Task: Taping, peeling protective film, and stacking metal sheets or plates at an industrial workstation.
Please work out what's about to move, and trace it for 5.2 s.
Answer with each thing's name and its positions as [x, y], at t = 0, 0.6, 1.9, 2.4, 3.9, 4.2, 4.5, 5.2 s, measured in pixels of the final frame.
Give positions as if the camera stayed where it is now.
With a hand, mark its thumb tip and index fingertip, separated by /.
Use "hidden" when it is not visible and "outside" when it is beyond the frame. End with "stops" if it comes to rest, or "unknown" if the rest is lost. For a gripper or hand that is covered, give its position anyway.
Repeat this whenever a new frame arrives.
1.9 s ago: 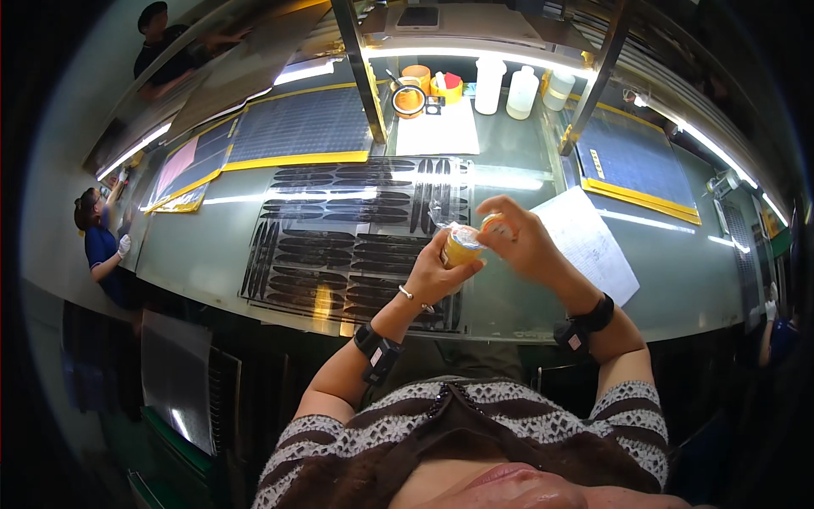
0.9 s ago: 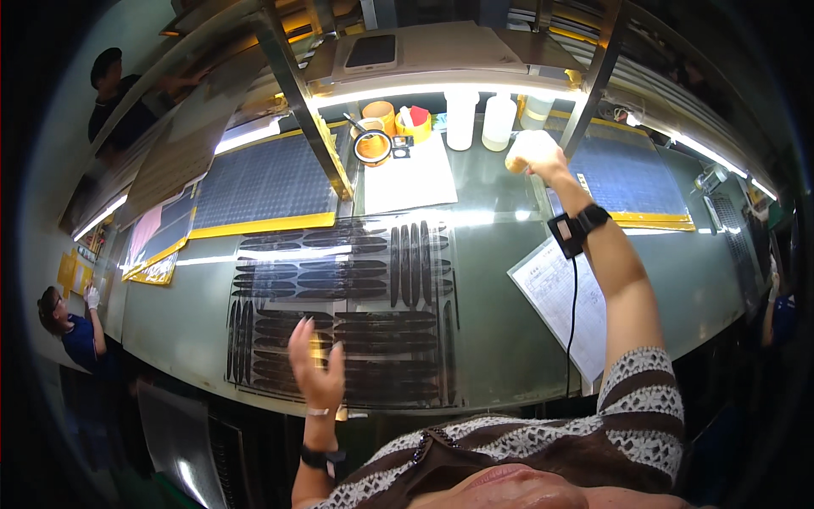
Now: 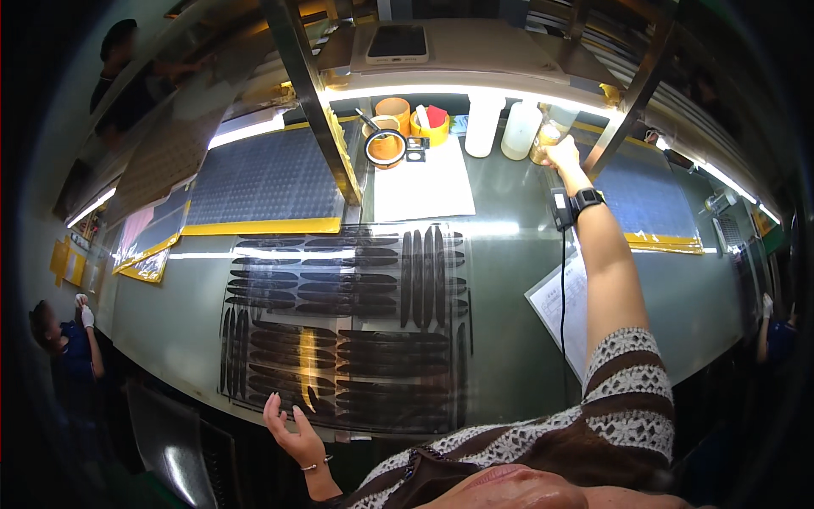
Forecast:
small yellow tape roll: hidden [510, 268] [512, 391] hidden hidden [463, 203] [494, 380] [407, 438]
left hand: [295, 411]/[277, 397] [370, 410]/[346, 386] unknown
right hand: [540, 147]/[560, 140] [490, 257]/[482, 258] [493, 380]/[486, 369] [467, 219]/[458, 208] [397, 183]/[397, 171] [436, 191]/[432, 177] [502, 337]/[466, 335] [423, 447]/[411, 427]

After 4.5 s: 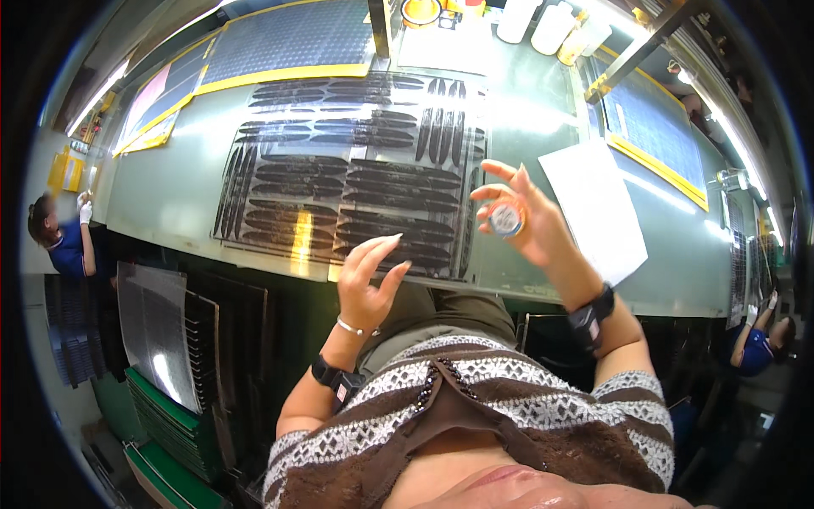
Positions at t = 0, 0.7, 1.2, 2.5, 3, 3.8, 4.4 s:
small yellow tape roll: [506, 219] [407, 277] [395, 298] [403, 296] [392, 291] [373, 314] [377, 310]
clear plastic wrapper: hidden hidden hidden hidden [392, 279] [364, 295] [366, 287]
left hand: [407, 266]/[397, 238] [388, 266]/[416, 261] [361, 261]/[410, 276] [388, 269]/[411, 283] [369, 272]/[387, 265] [354, 308]/[366, 290] [362, 309]/[365, 285]
right hand: [522, 170]/[483, 169] [423, 288]/[413, 263] [414, 301]/[403, 281] [409, 321]/[418, 307] [408, 293]/[412, 294] [399, 319]/[387, 320] [397, 316]/[370, 306]

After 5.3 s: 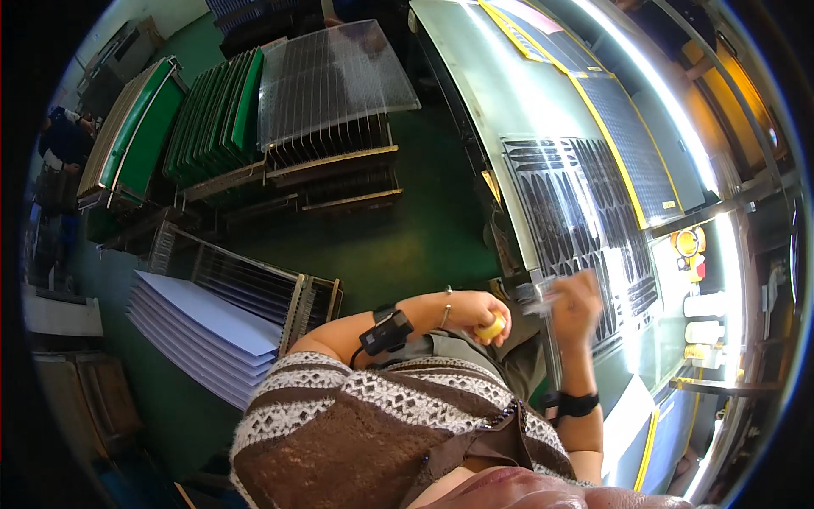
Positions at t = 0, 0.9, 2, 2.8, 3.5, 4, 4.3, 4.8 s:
small yellow tape roll: [491, 327] [491, 295] [599, 457] [555, 410] [545, 413] [533, 404] [544, 394] [538, 393]
left hand: [503, 326]/[505, 332] [484, 292]/[494, 289] [436, 245]/[439, 247] [543, 308]/[564, 295] [537, 335]/[565, 315] stops
right hand: [561, 294]/[556, 286] [489, 305]/[487, 282] [606, 455]/[608, 450] [565, 415]/[568, 400] [564, 390]/[558, 380] [556, 379]/[553, 370] [563, 371]/[557, 360] [557, 371]/[551, 363]

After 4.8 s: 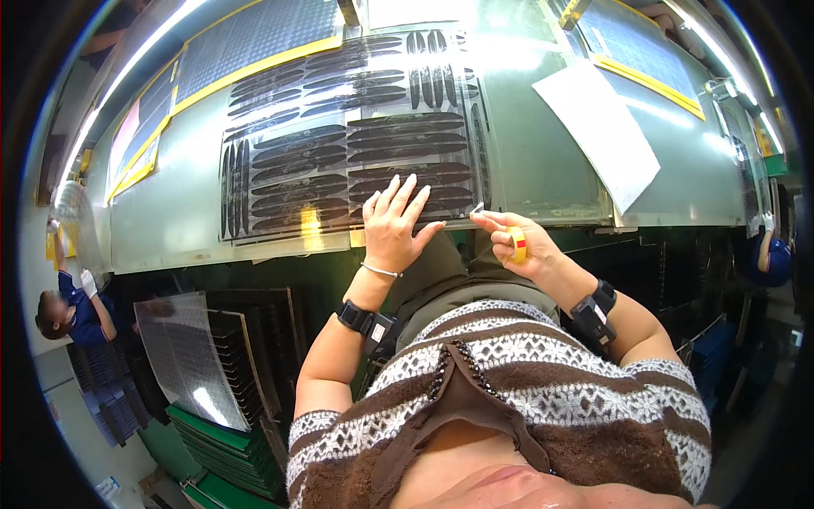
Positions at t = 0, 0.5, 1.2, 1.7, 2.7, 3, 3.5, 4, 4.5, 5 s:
small yellow tape roll: [516, 244] [490, 192] [544, 209] [516, 263] [520, 234] [521, 212] [528, 76] [527, 259] [520, 241] [505, 192]
clear film sheets with black oval pattern: [350, 131] [346, 138] [359, 106] [377, 135] [374, 128] [367, 131] [362, 102] [369, 131] [373, 133] [362, 131]
left hand: [440, 224]/[426, 188] [466, 251]/[463, 229] [447, 254]/[439, 225] [451, 234]/[439, 185] [463, 230]/[443, 180] [437, 208]/[426, 177] [326, 92]/[328, 80] [392, 209]/[407, 189] [417, 213]/[418, 189] [422, 192]/[410, 167]
right hand: [497, 211]/[484, 215] [468, 155]/[460, 173] [519, 142]/[501, 174] [501, 228]/[497, 235] [496, 205]/[495, 217] [495, 178]/[496, 189] [477, 1]/[459, 25] [505, 218]/[498, 216] [495, 199]/[490, 207] [474, 151]/[473, 166]

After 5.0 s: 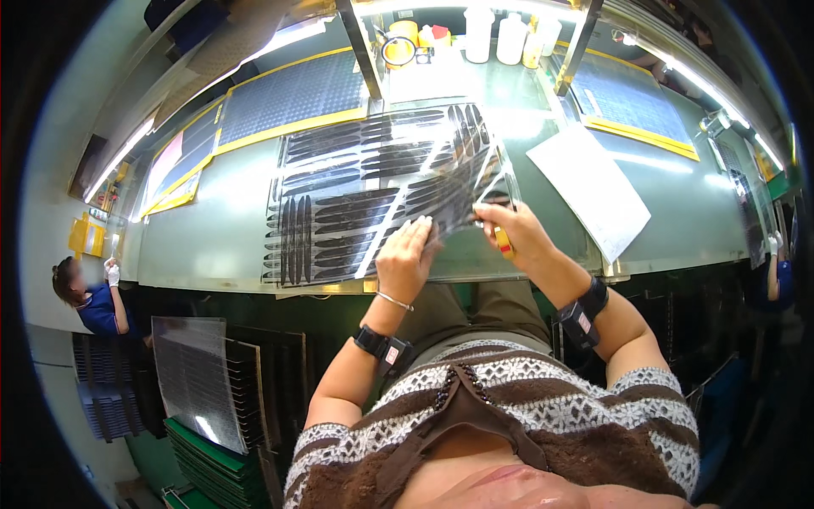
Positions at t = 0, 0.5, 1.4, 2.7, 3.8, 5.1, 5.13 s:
small yellow tape roll: [502, 241] [557, 191] hidden hidden [479, 258] [465, 323] [465, 322]
clear film sheets with black oval pattern: [388, 191] [359, 67] [255, 146] [362, 202] [353, 207] stops
left hand: [436, 243]/[427, 222] [264, 49]/[265, 52] [224, 219]/[240, 204] [379, 277]/[366, 270] [467, 279]/[464, 266] [462, 327]/[458, 316] [462, 329]/[458, 318]
right hand: [477, 208]/[476, 221] [503, 150]/[477, 144] [424, 182]/[388, 153] [469, 254]/[455, 236] [486, 203]/[454, 208] [469, 316]/[461, 321] [470, 319]/[462, 323]

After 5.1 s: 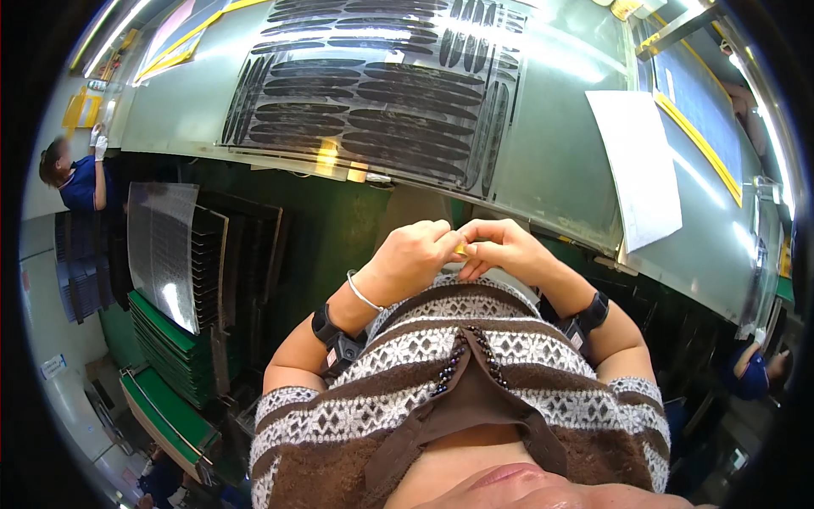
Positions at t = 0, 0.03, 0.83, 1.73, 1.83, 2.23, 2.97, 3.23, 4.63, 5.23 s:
small yellow tape roll: [460, 251] [461, 250] [474, 267] [485, 267] [481, 268] [481, 258] [460, 243] [448, 242] hidden [272, 282]
left hand: [455, 255]/[455, 240] [455, 256]/[455, 242] [462, 272]/[463, 260] [478, 274]/[471, 266] [476, 273]/[468, 264] [475, 262]/[473, 250] [456, 239]/[452, 235] [455, 243]/[441, 251] [293, 230]/[290, 228] [269, 275]/[270, 274]
right hand: [468, 245]/[456, 247] [467, 248]/[457, 249] [476, 266]/[465, 269] [494, 272]/[494, 267] [491, 271]/[492, 268] [506, 260]/[505, 264] [477, 239]/[478, 234] [466, 237]/[467, 232] [285, 220]/[289, 216] [253, 176]/[256, 173]

